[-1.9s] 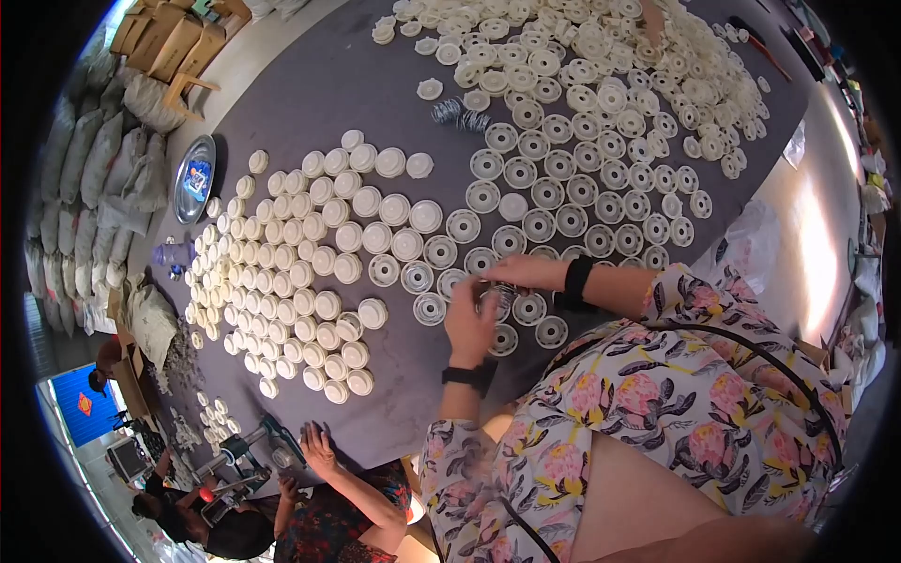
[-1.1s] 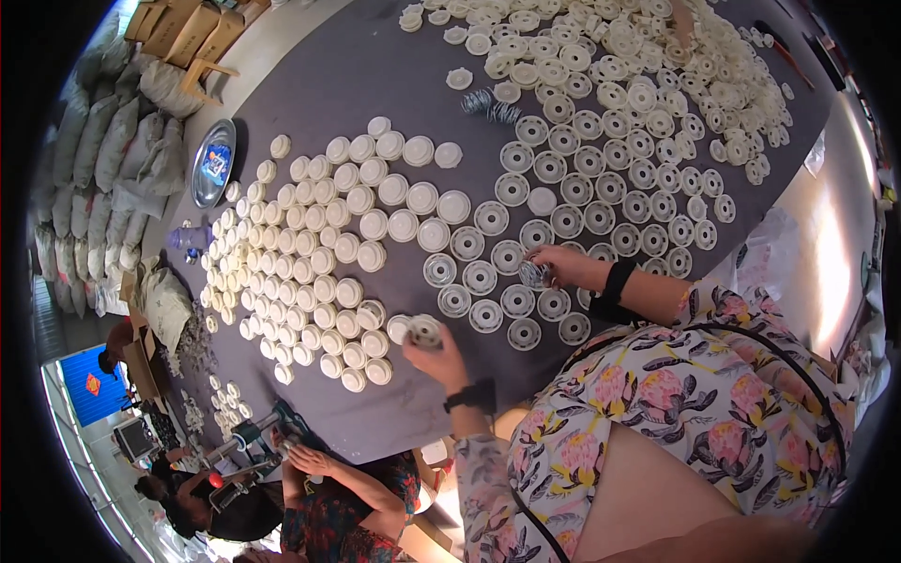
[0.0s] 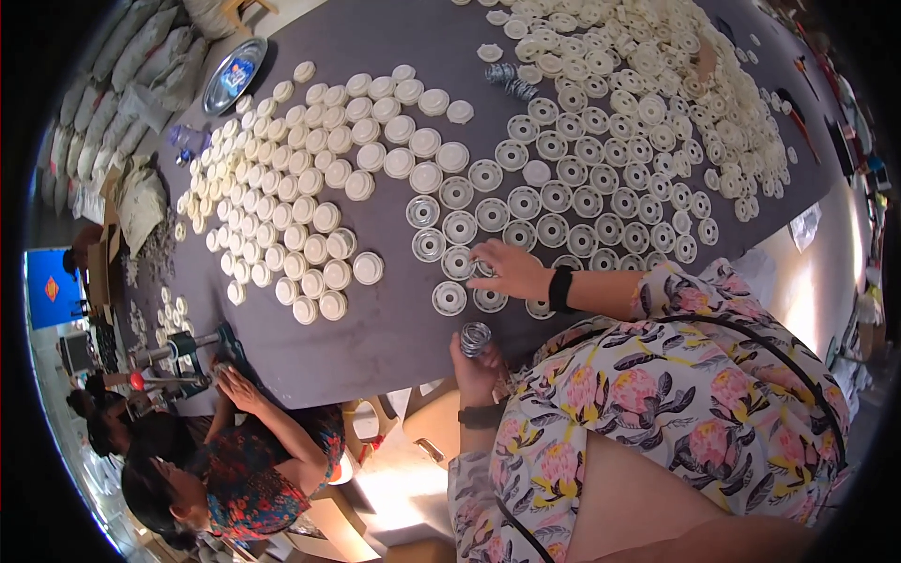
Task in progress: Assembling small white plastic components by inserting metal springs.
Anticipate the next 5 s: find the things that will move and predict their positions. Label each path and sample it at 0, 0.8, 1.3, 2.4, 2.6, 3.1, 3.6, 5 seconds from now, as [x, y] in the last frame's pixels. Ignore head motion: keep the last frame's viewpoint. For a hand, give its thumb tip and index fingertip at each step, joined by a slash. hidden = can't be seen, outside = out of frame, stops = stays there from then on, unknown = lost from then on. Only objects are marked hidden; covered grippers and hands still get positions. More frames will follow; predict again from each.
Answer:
small bunch of metal springs: [476, 338] [466, 326] [472, 318] [472, 317] [470, 310] [474, 301] [503, 304] hidden
left hand: [457, 330]/[479, 337] [475, 336]/[449, 317] [475, 328]/[463, 310] [455, 321]/[463, 321] [455, 317]/[460, 317] [475, 312]/[456, 302] [505, 315]/[488, 306] [493, 312]/[470, 297]
right hand: [472, 284]/[477, 264] [467, 315]/[465, 315] [480, 309]/[479, 305] [462, 259]/[464, 252] [458, 254]/[462, 247] [473, 286]/[472, 296] [500, 294]/[500, 295] [509, 189]/[507, 173]

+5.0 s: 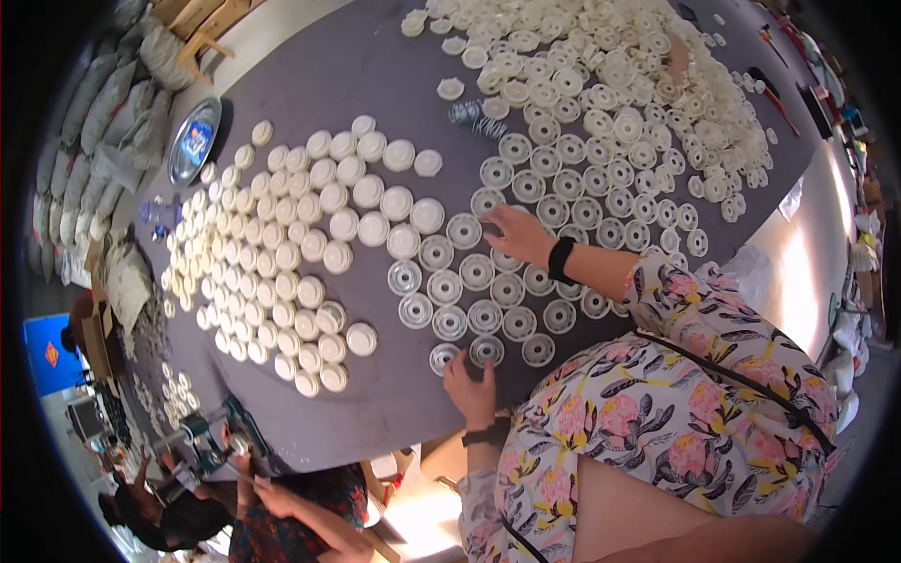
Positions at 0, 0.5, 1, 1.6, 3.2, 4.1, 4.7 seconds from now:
large bunch of metal springs: [477, 120] [459, 119] [478, 102] [483, 286] [499, 281] [495, 263] [491, 246]
left hand: [489, 361]/[465, 350] [468, 376]/[451, 369] [395, 350]/[378, 335] [499, 318]/[472, 289] [510, 317]/[488, 315] [492, 304]/[491, 312] [495, 290]/[494, 307]
right hand: [488, 239]/[485, 221] [472, 133]/[462, 107] [472, 112]/[482, 86] [508, 271]/[490, 273] [489, 283]/[486, 276] [487, 261]/[484, 253] [484, 250]/[480, 243]

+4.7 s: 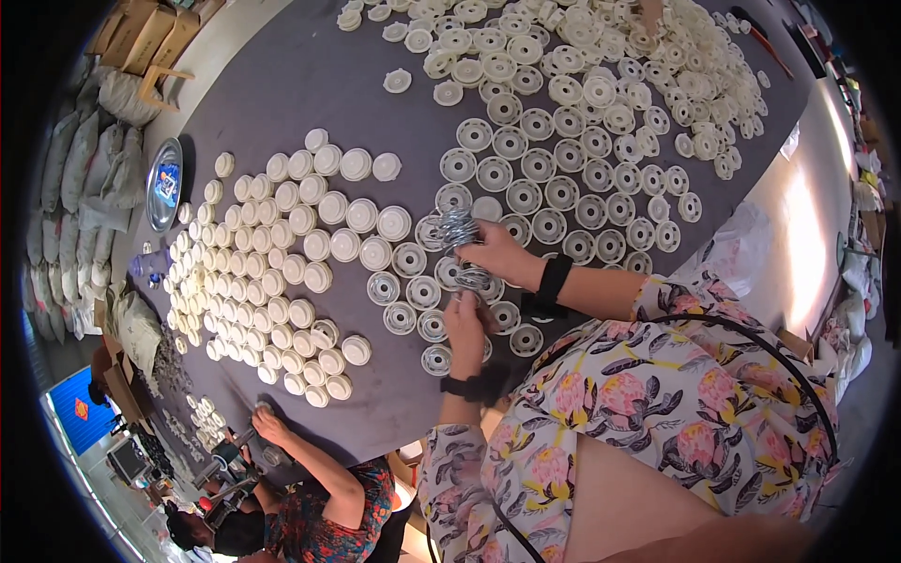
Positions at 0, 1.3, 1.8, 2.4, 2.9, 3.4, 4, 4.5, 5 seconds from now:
large bunch of metal springs: [462, 248] [480, 226] [480, 231] [489, 257] [474, 259] [477, 250] [506, 215] [487, 249] [482, 254]
left hand: [475, 289]/[478, 306] [425, 303]/[403, 302] [429, 308]/[411, 298] [502, 290]/[473, 279] [483, 293]/[500, 307] [493, 299]/[502, 313] [465, 280]/[430, 287] [506, 285]/[482, 281] [507, 293]/[482, 293]
right hand: [458, 250]/[454, 240] [476, 236]/[476, 227] [476, 244]/[477, 236] [483, 245]/[484, 243] [475, 266]/[473, 254] [473, 257]/[470, 244] [496, 231]/[494, 223] [483, 259]/[484, 252] [480, 262]/[481, 255]

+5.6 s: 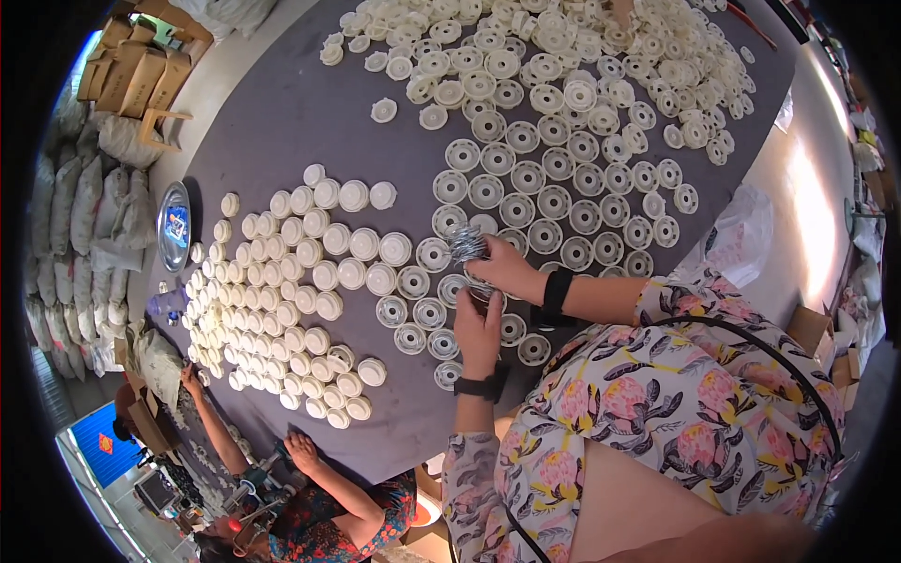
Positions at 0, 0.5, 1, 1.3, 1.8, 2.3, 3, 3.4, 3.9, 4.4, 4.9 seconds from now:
large bunch of metal springs: [470, 253] [481, 215] [481, 238] [487, 201] [494, 209] [506, 276] [549, 198] [557, 222] [535, 285] [556, 263] [577, 246]
left hand: [485, 290]/[484, 294] [439, 289]/[429, 305] [499, 278]/[475, 276] [490, 287]/[512, 301] [455, 258]/[428, 264] [526, 303]/[504, 291] [509, 287]/[542, 306] [474, 266]/[454, 288] [553, 280]/[530, 276] [567, 281]/[547, 280] [553, 273]/[563, 295]
right hand: [468, 262]/[469, 250] [475, 231]/[474, 218] [474, 244]/[473, 239] [480, 217]/[482, 215] [485, 225]/[489, 224] [498, 264]/[492, 271] [547, 193]/[543, 182] [556, 210]/[546, 205] [538, 262]/[526, 270] [557, 281]/[547, 253] [569, 266]/[568, 242]

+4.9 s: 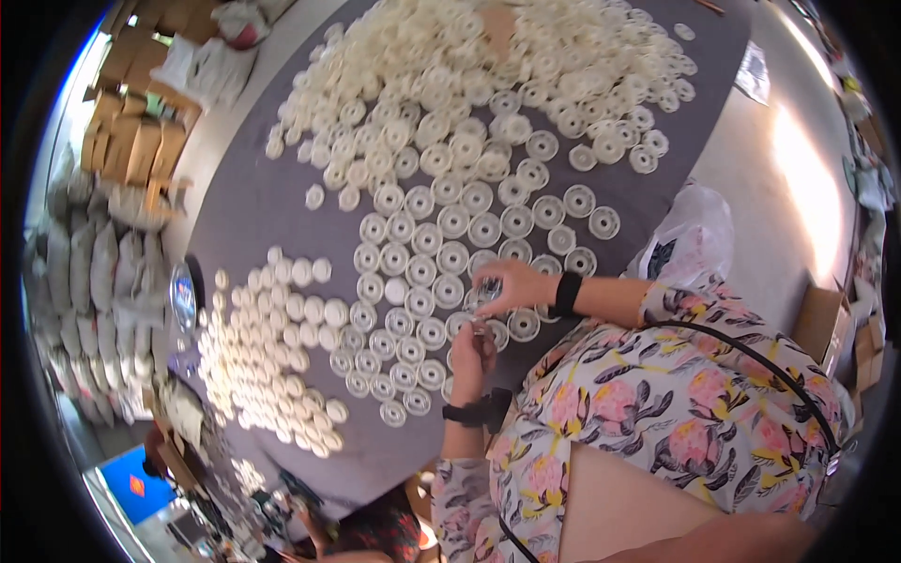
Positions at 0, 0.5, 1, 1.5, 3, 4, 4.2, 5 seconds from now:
large bunch of metal springs: [487, 291] [481, 305] [473, 333] [475, 342] [471, 370] [482, 364] [473, 366] [458, 388]
left hand: [467, 322]/[485, 341] [407, 350]/[413, 370] [477, 334]/[467, 329] [484, 343]/[459, 344] [484, 368]/[460, 368] [491, 381]/[466, 372] [475, 375]/[464, 377] [438, 393]/[457, 384]
right hand: [478, 312]/[480, 289] [471, 324]/[480, 313] [454, 317]/[457, 316] [463, 330]/[473, 343] [455, 360]/[461, 359] [463, 359]/[485, 369] [456, 356]/[474, 368] [448, 369]/[457, 367]

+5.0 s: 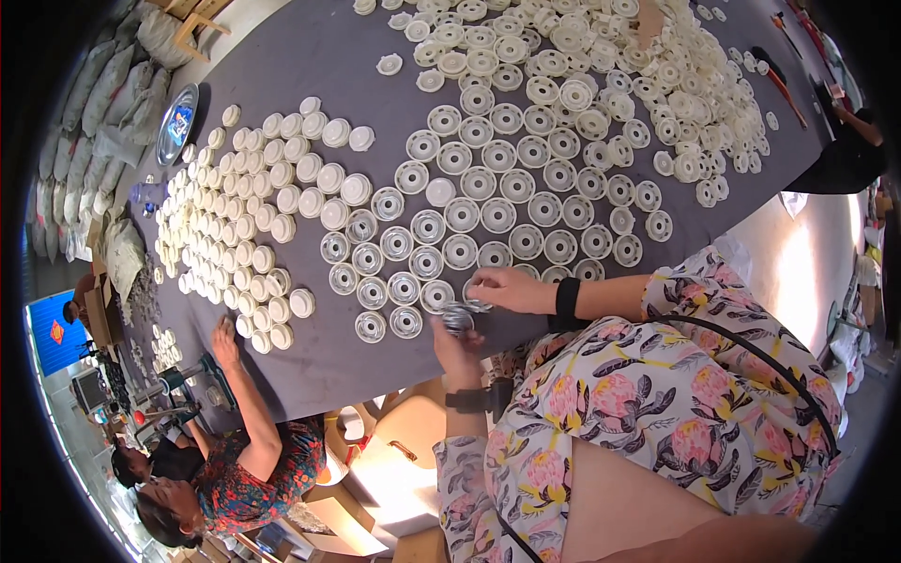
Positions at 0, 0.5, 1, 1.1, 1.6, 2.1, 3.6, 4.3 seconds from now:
large bunch of metal springs: [456, 320] [455, 325] [484, 314] [485, 311] [474, 305] [452, 330] [488, 274] [458, 294]
left hand: [434, 317]/[456, 316] [432, 325]/[448, 324] [496, 320]/[472, 299] [497, 319]/[470, 300] [451, 303]/[477, 313] [450, 331]/[452, 323] [480, 292]/[482, 287] [469, 282]/[457, 279]
right hand: [469, 292]/[471, 295] [478, 306]/[465, 281] [469, 288]/[473, 307] [473, 285]/[477, 313] [465, 307]/[468, 288] [429, 305]/[442, 306] [508, 275]/[491, 251] [491, 263]/[482, 249]

